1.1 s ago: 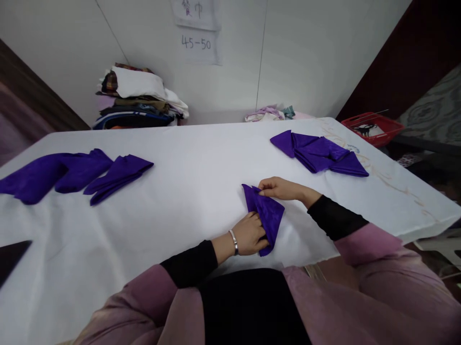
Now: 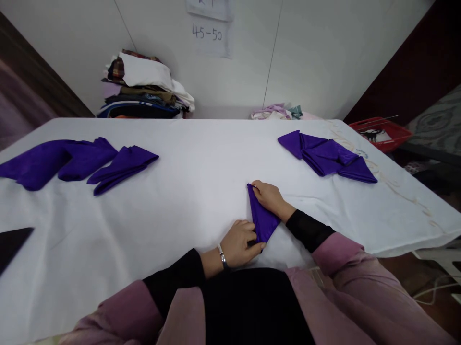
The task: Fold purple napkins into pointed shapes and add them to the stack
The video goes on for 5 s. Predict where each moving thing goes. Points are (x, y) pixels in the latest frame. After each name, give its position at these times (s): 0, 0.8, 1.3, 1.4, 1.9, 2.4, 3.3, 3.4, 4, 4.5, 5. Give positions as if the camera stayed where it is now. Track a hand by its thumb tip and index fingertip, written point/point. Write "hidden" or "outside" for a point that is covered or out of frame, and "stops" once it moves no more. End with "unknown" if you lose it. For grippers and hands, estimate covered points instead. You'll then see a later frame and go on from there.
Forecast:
purple cloth napkin: (264, 217) (259, 217) (251, 216) (252, 217) (251, 216) (252, 217) (251, 219) (251, 219) (253, 218) stops
left hand: (265, 246)/(252, 250) (246, 243)/(243, 250) (225, 234)/(232, 221) (230, 235)/(237, 217) (236, 235)/(228, 234) (237, 232)/(231, 238) (240, 210)/(241, 213) (241, 210)/(241, 215) (244, 216)/(244, 219) (245, 208)/(245, 212) (241, 217)/(245, 217)

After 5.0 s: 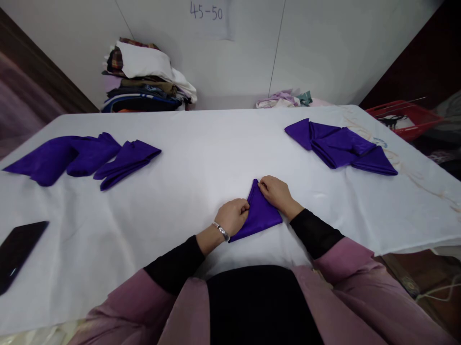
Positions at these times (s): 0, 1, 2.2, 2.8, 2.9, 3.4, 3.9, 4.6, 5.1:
purple cloth napkin: (259, 214) (259, 214) (233, 202) (229, 200) (229, 200) (229, 205) (228, 205) (229, 201) (228, 200)
left hand: (245, 211)/(249, 212) (249, 213)/(244, 214) (233, 225)/(237, 211) (232, 228)/(237, 210) (230, 230)/(234, 210) (190, 229)/(191, 215) (201, 217)/(202, 217) (199, 211)/(199, 212) (200, 210)/(200, 210)
right hand: (259, 184)/(261, 187) (257, 184)/(257, 186) (262, 218)/(250, 205) (234, 226)/(235, 198) (237, 227)/(238, 198) (240, 227)/(240, 198) (241, 226)/(240, 198) unknown

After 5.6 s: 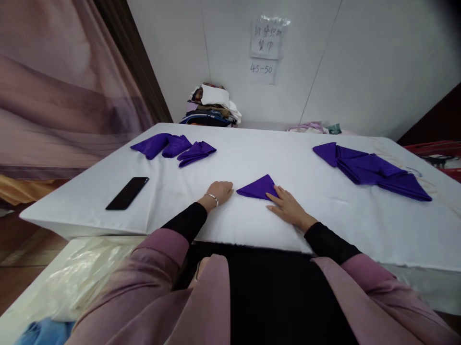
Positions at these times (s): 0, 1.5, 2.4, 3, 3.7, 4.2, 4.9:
left hand: (232, 190)/(231, 192) (244, 190)/(248, 191) (245, 191)/(246, 190) (243, 191)/(242, 192) (248, 190)/(249, 191) (239, 191)/(244, 193) (265, 189)/(269, 181)

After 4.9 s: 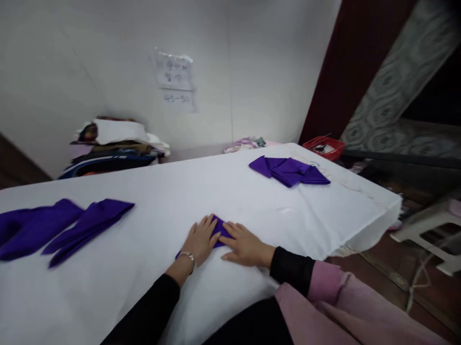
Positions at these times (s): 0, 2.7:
right hand: (223, 262)/(218, 237) (235, 260)/(229, 231)

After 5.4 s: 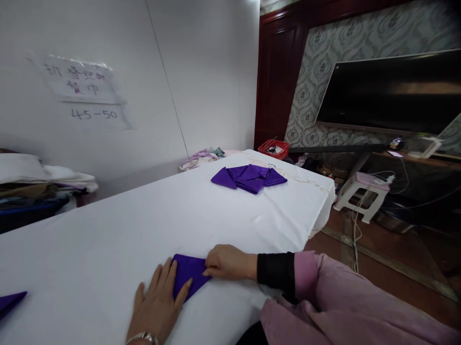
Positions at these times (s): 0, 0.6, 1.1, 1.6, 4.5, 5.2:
purple cloth napkin: (186, 276) (191, 276) (189, 283) (194, 290) hidden hidden
left hand: (180, 284)/(176, 261) (183, 282)/(176, 261) (173, 274)/(165, 259) (176, 279)/(171, 262) (173, 278)/(176, 273) (171, 279)/(175, 273)

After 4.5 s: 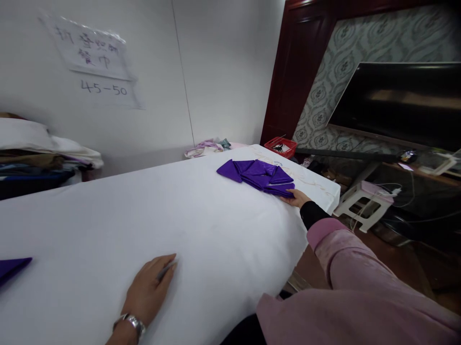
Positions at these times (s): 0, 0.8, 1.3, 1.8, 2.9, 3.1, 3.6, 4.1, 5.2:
left hand: (175, 263)/(177, 259) (173, 264)/(176, 259) (172, 265)/(176, 259) (172, 265)/(176, 259) (173, 266)/(178, 260) (173, 266)/(178, 259) (173, 265)/(178, 259) (97, 277)/(91, 275) outside

